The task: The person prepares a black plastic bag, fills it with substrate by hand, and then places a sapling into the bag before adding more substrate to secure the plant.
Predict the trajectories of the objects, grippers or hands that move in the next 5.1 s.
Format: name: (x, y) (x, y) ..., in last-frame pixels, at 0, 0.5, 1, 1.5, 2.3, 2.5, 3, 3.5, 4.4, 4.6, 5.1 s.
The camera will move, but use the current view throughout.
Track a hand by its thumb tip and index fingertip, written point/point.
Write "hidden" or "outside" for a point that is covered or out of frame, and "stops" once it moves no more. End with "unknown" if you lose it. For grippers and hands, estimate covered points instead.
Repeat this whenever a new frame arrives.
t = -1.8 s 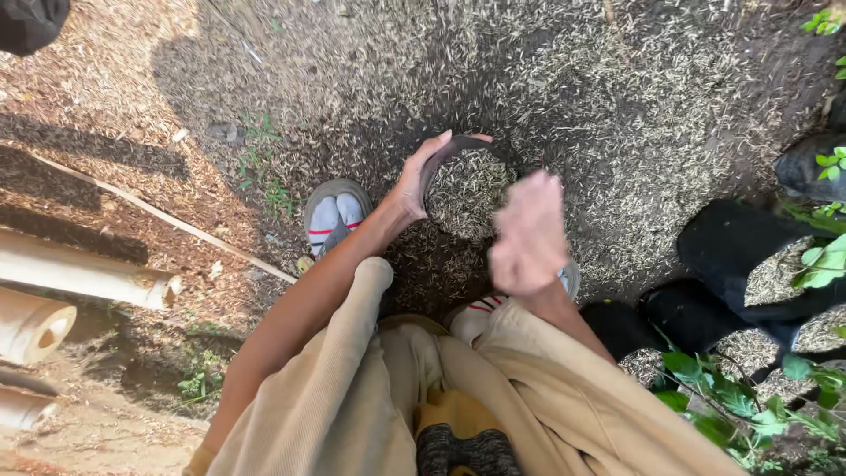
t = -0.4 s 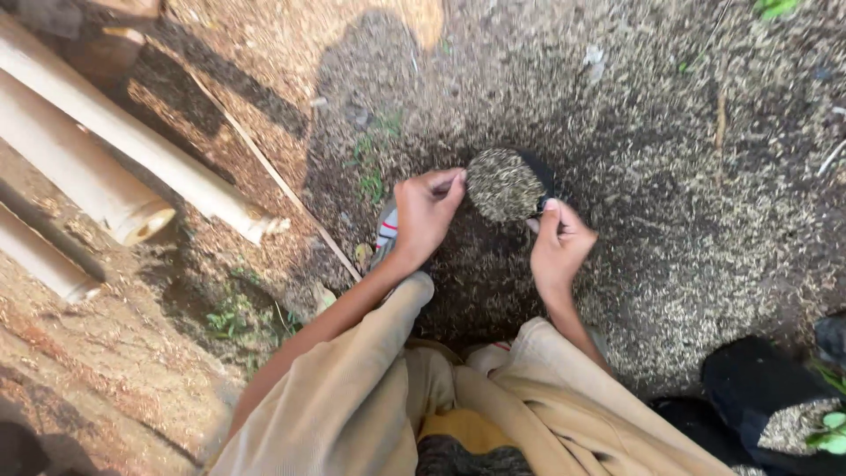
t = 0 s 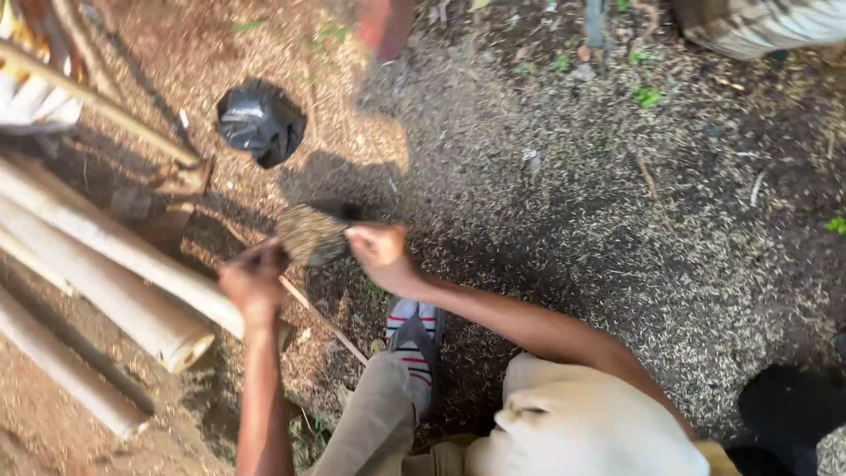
black planting bag: (317, 231) (223, 239) (235, 242) (243, 247) (247, 232) (254, 221) (322, 171) (695, 54) outside outside outside
left hand: (271, 241)/(272, 240) (191, 258)/(195, 257) (192, 251)/(191, 249) (199, 246)/(198, 244) (213, 252)/(216, 252) (231, 243)/(233, 243) (267, 171)/(277, 169) (328, 178)/(334, 182) (416, 193)/(421, 195) (448, 193)/(452, 194) (510, 223)/(512, 220)
right hand: (355, 235)/(360, 248) (254, 234)/(260, 248) (261, 250)/(263, 259) (270, 247)/(269, 242) (276, 209)/(274, 211) (276, 191)/(278, 193) (362, 156)/(354, 147) (771, 86)/(743, 90) outside outside outside

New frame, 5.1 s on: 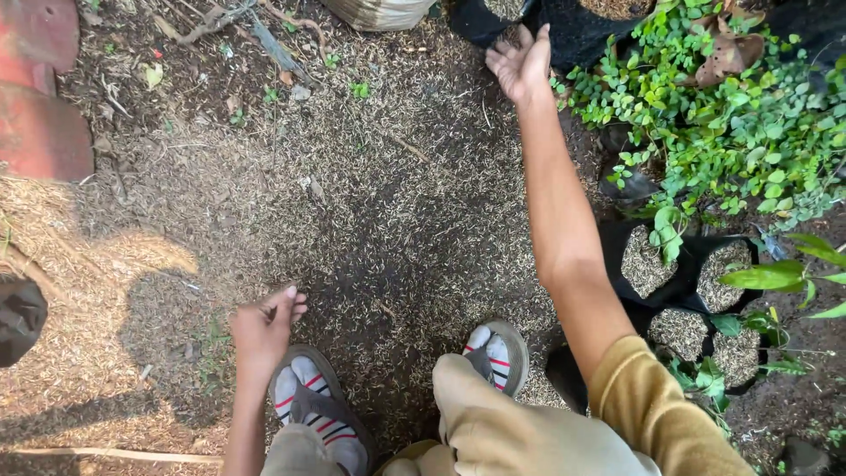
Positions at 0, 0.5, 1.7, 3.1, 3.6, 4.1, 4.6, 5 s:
black planting bag: (566, 374) (566, 374) (483, 297) (333, 265) (407, 250) (402, 256) (396, 247) (227, 246)
leafy sapling cutting: hidden (676, 363) (572, 270) (608, 219) (605, 237) (604, 241) (608, 237) (602, 227)
left hand: (292, 290)/(296, 283) (408, 305)/(407, 277) (388, 304)/(404, 269) (275, 270)/(299, 262) (441, 285)/(420, 226) (410, 266)/(418, 238) (400, 265)/(406, 230) (108, 295)/(119, 237)
right hand: (550, 17)/(522, 16) (562, 300)/(555, 287) (546, 334)/(544, 314) (665, 212)/(624, 203) (633, 227)/(599, 218) (625, 226)/(594, 219) (620, 221)/(591, 216) (607, 214)/(578, 227)

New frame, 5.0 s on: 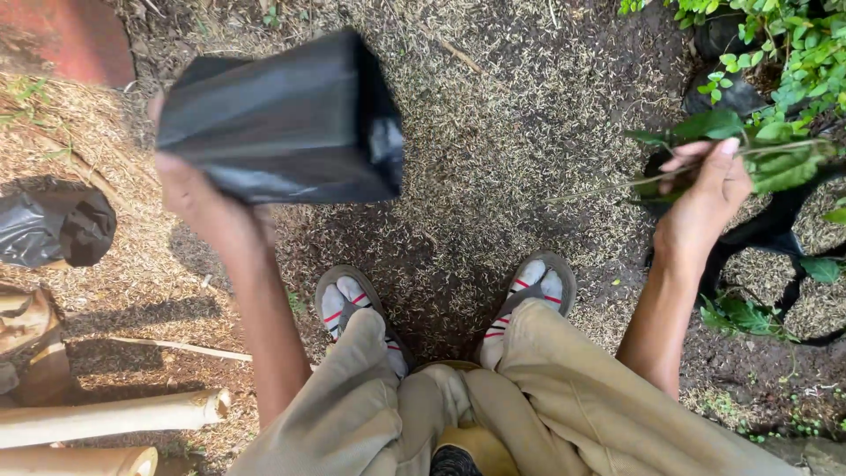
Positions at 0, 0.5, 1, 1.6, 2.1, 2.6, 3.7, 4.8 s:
black planting bag: (280, 122) (27, 188) (268, 97) outside outside outside hidden (368, 100)
leafy sapling cutting: (720, 156) (296, 65) (290, 44) stops
leafy sapling cutting: (779, 154) (779, 154) (779, 154) (779, 154) (779, 154) (768, 136) (744, 147) (201, 77)
left hand: (159, 159)/(169, 100) outside (187, 174)/(208, 134) (284, 60)/(192, 87) (393, 206)/(375, 201) (443, 231)/(437, 230) (361, 81)/(325, 22) (348, 129)/(286, 69)
right hand: (730, 142)/(683, 157) (300, 53)/(303, 65) (517, 136)/(502, 124) (545, 189)/(539, 174) (666, 222)/(660, 219) (754, 168)/(773, 171) (795, 149)/(777, 145) (539, 172)/(530, 147)

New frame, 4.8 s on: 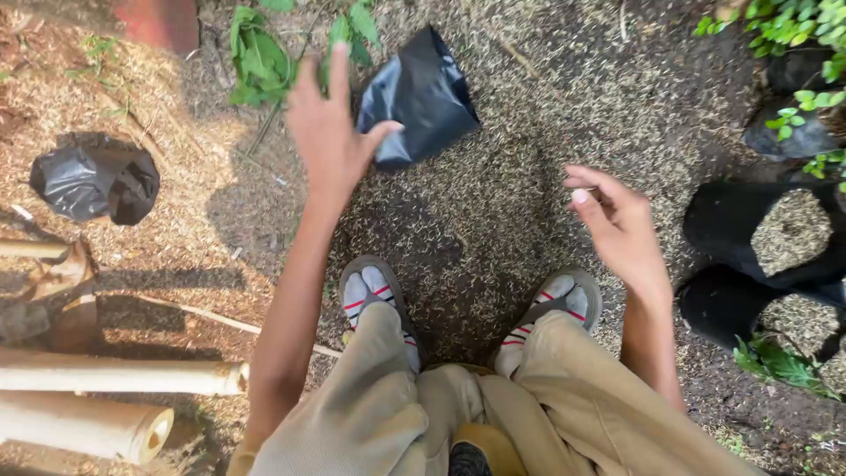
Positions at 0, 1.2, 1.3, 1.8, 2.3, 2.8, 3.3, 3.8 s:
black planting bag: (416, 103) outside outside hidden hidden hidden hidden hidden
black planting bag: (764, 231) (747, 213) (744, 212) (641, 126) (513, 115) (509, 183) (512, 188) (602, 169)
left hand: (391, 129)/(340, 64) (322, 67)/(299, 5) (369, 85)/(347, 15) (517, 66)/(541, 82) (497, 138)/(490, 60) (512, 213)/(513, 129) (465, 180)/(477, 125) (449, 182)/(463, 129)
right hand: (579, 194)/(572, 168) (756, 247)/(726, 227) (742, 256)/(717, 233) (675, 191)/(680, 184) (545, 178)/(558, 138) (513, 189)/(522, 156) (580, 187)/(578, 190) (696, 210)/(704, 180)

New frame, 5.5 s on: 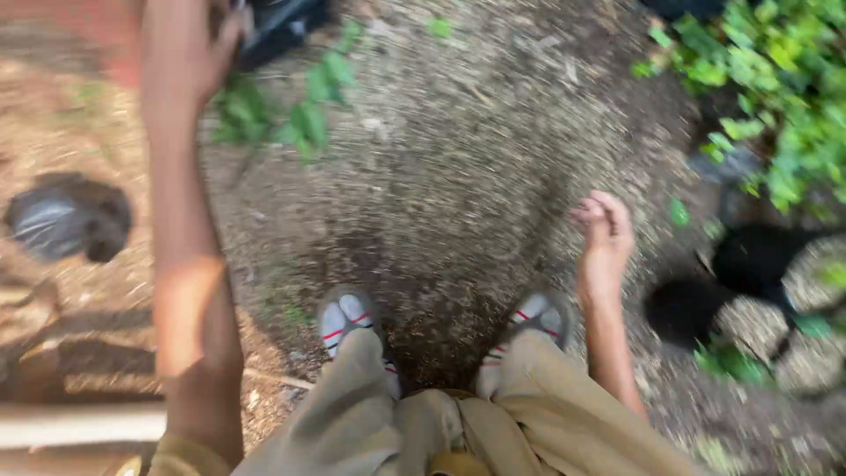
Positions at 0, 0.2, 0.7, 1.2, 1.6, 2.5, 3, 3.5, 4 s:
black planting bag: (720, 321) (720, 321) (720, 321) (720, 321) (720, 321) (720, 321) (656, 274) (634, 266) (536, 130)
leafy sapling cutting: (730, 362) (730, 362) (735, 298) (810, 311) (662, 251) (230, 131) stops
left hand: (273, 60)/(260, 27) (301, 127)/(304, 100) (371, 206)/(377, 190) (417, 236)/(429, 218) (533, 291)/(526, 211) (281, 191)/(233, 163) (357, 207)/(334, 179) (416, 219)/(410, 184) (485, 68)/(489, 86)
right hand: (597, 207)/(596, 192) (596, 246)/(597, 236) (685, 294)/(749, 326) outside (728, 242)/(706, 252) (696, 322)/(678, 314) (723, 317)/(699, 314) (705, 326)/(680, 318) (586, 160)/(588, 128)

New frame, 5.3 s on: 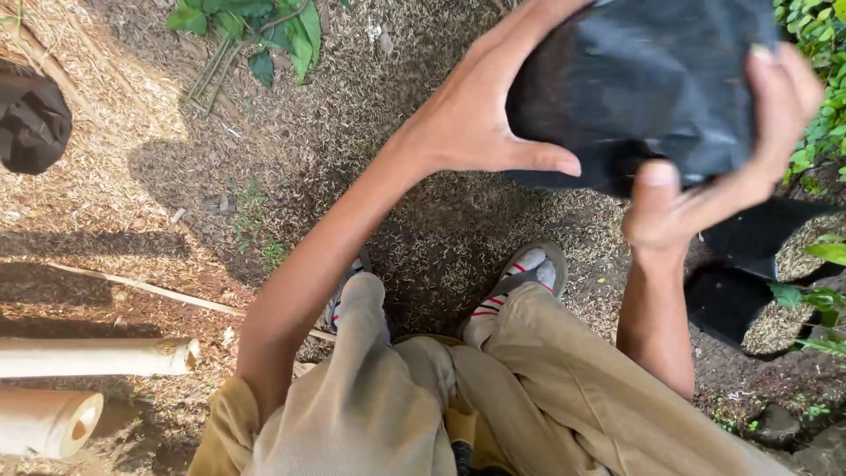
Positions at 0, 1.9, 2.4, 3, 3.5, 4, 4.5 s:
leafy sapling cutting: (813, 304) (813, 304) (813, 304) (828, 317) outside (659, 121) (397, 20)
right hand: (652, 178)/(779, 67) (612, 163)/(640, 126) (628, 210)/(649, 196) (818, 339)/(811, 344) outside (639, 165)/(626, 171) (645, 166)/(646, 143)

